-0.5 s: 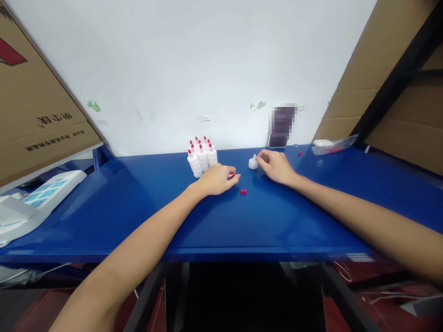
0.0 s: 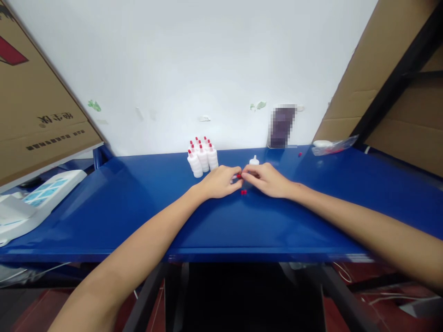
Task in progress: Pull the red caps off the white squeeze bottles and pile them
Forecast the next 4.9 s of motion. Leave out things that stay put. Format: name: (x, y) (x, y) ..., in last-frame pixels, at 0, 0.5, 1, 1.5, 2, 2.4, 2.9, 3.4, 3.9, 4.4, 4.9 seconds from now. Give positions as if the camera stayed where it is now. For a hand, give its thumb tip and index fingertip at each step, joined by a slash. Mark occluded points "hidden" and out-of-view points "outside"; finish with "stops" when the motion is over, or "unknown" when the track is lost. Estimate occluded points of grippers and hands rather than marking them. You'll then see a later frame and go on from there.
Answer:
white nozzle lid: hidden (235, 181) (236, 181) (236, 180) (236, 179) (236, 179) (236, 178) (236, 178) (237, 178) (238, 178) (254, 159)
small red cap: (239, 175) (241, 177) (241, 178) (241, 180) (244, 183) (247, 185) (251, 189) (248, 190) stops
right hand: (243, 176)/(243, 181) (238, 179)/(242, 186) (240, 181)/(248, 188) (240, 177)/(250, 185) (238, 181)/(246, 188) (243, 180)/(254, 188) (252, 192)/(260, 192) (251, 193)/(257, 193) (243, 179)/(248, 185) (243, 179)/(248, 182) (261, 153)/(263, 159)

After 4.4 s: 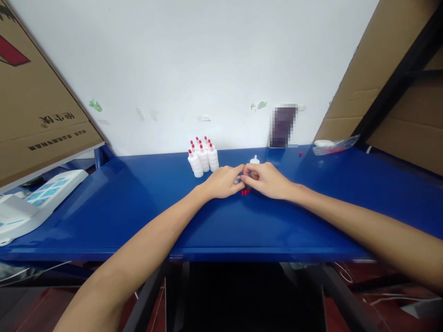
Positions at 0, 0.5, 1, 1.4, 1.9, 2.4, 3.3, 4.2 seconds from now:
white nozzle lid: (239, 178) (255, 158) stops
left hand: (246, 182)/(244, 178) (245, 181)/(243, 183) (235, 170)/(231, 181) (234, 170)/(228, 177) (241, 175)/(243, 169) (244, 185)/(239, 175) (237, 182)/(240, 183) (237, 183)/(243, 183)
right hand: (244, 179)/(248, 182) (262, 152)/(264, 158) (260, 152)/(260, 154) (258, 154)/(258, 157) (249, 167)/(249, 169) (238, 178)/(245, 180) (246, 180)/(256, 187) (249, 184)/(255, 184)

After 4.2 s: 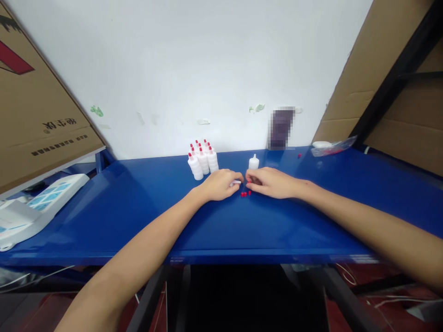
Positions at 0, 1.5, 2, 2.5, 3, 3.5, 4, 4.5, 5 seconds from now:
white nozzle lid: (236, 183) (236, 182) (236, 182) (235, 182) (234, 181) (232, 180) (234, 183) (257, 149) (253, 158)
small red cap: hidden (252, 192) (245, 190) (244, 191) stops
left hand: (237, 185)/(243, 185) (238, 185)/(244, 184) (237, 185)/(242, 186) (237, 185)/(241, 187) (237, 184)/(240, 186) (235, 182)/(239, 183) (242, 185)/(242, 179) (238, 176)/(237, 181) (244, 175)/(246, 173)
right hand: (248, 186)/(255, 186) (256, 195)/(259, 195) (251, 194)/(252, 196) (250, 193)/(249, 194) (246, 191)/(242, 195) (246, 189)/(242, 192) (240, 184)/(243, 186) (264, 147)/(263, 149) (257, 151)/(257, 153)

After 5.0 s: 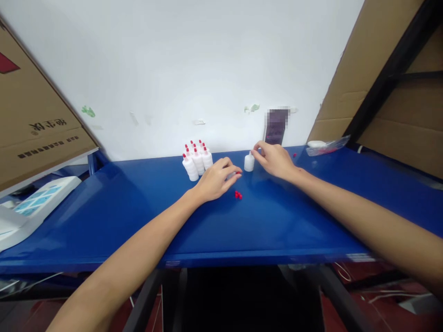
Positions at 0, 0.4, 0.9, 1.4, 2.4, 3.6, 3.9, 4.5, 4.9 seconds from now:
white squeeze bottle: (192, 171) (192, 171) (192, 171) (192, 171) (192, 171) (192, 171) (192, 171) (203, 178) (227, 181)
small red cap: (184, 156) (184, 156) (184, 156) (184, 156) (184, 156) (184, 156) (184, 156) (197, 159) (219, 175)
left hand: (241, 176)/(242, 173) (238, 174)/(244, 171) (240, 176)/(241, 177) (242, 178)/(234, 188) (229, 196)/(225, 195) (204, 150)/(206, 144) (189, 151)/(188, 152) (204, 158)/(198, 166) (236, 172)/(231, 181)
right hand: (253, 152)/(254, 154) (253, 156)/(252, 156) (242, 177)/(245, 177) (247, 179)/(252, 182) (253, 150)/(249, 149) (248, 199)/(251, 201) (242, 200)/(253, 199) stops

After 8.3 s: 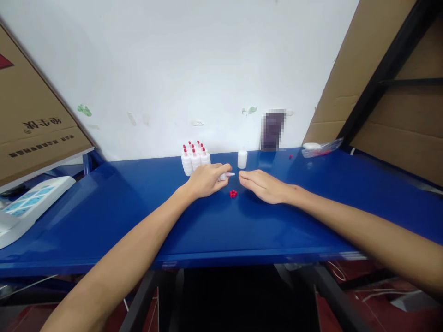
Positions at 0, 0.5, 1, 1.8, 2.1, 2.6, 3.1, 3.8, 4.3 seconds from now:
white nozzle lid: (225, 176) (224, 178) (224, 178) (225, 178) (225, 177) (226, 184) (229, 182) (235, 177) (255, 167)
small red cap: hidden hidden hidden hidden hidden (227, 176) (227, 174) (226, 173) (221, 168)
left hand: (226, 178)/(229, 175) (229, 182)/(229, 178) (229, 183)/(229, 178) (237, 185)/(230, 177) (237, 186)/(232, 174) (234, 181)/(231, 173) (231, 178)/(230, 179) (229, 176)/(234, 171) (217, 167)/(224, 173)
right hand: (239, 179)/(249, 187) (241, 193)/(240, 193) (245, 191)/(239, 194) (246, 183)/(229, 181) (244, 183)/(228, 181) (244, 180)/(236, 184) (244, 181)/(234, 180) (244, 177)/(237, 177) (259, 164)/(252, 162)

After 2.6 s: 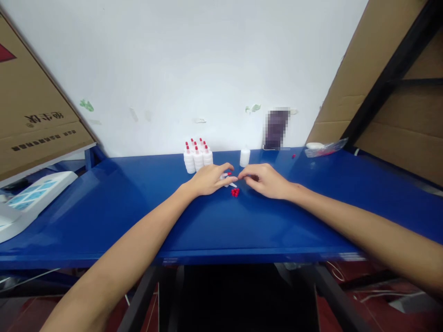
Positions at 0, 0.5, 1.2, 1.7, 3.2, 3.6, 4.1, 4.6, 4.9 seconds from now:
white nozzle lid: (228, 183) (231, 180) (237, 175) (257, 166) (253, 163) stops
white squeeze bottle: hidden hidden (222, 174) (217, 173) (233, 182) (228, 176) (222, 169) (226, 173) (226, 175)
small red cap: (229, 174) (229, 172) (228, 171) (223, 166) (242, 179) (244, 182) (246, 185) (244, 190) (240, 190)
left hand: (236, 179)/(233, 171) (233, 176)/(232, 177) (232, 174)/(236, 169) (219, 165)/(226, 171) (236, 177)/(231, 185) (235, 176)/(233, 182) (224, 166)/(224, 172) (230, 171)/(227, 179) (234, 175)/(230, 175)
right hand: (246, 178)/(238, 182) (246, 179)/(236, 178) (246, 175)/(239, 176) (262, 163)/(254, 161) (240, 182)/(244, 187) (240, 176)/(245, 188) (246, 187)/(251, 190) (247, 193)/(245, 192) (243, 190)/(245, 193)

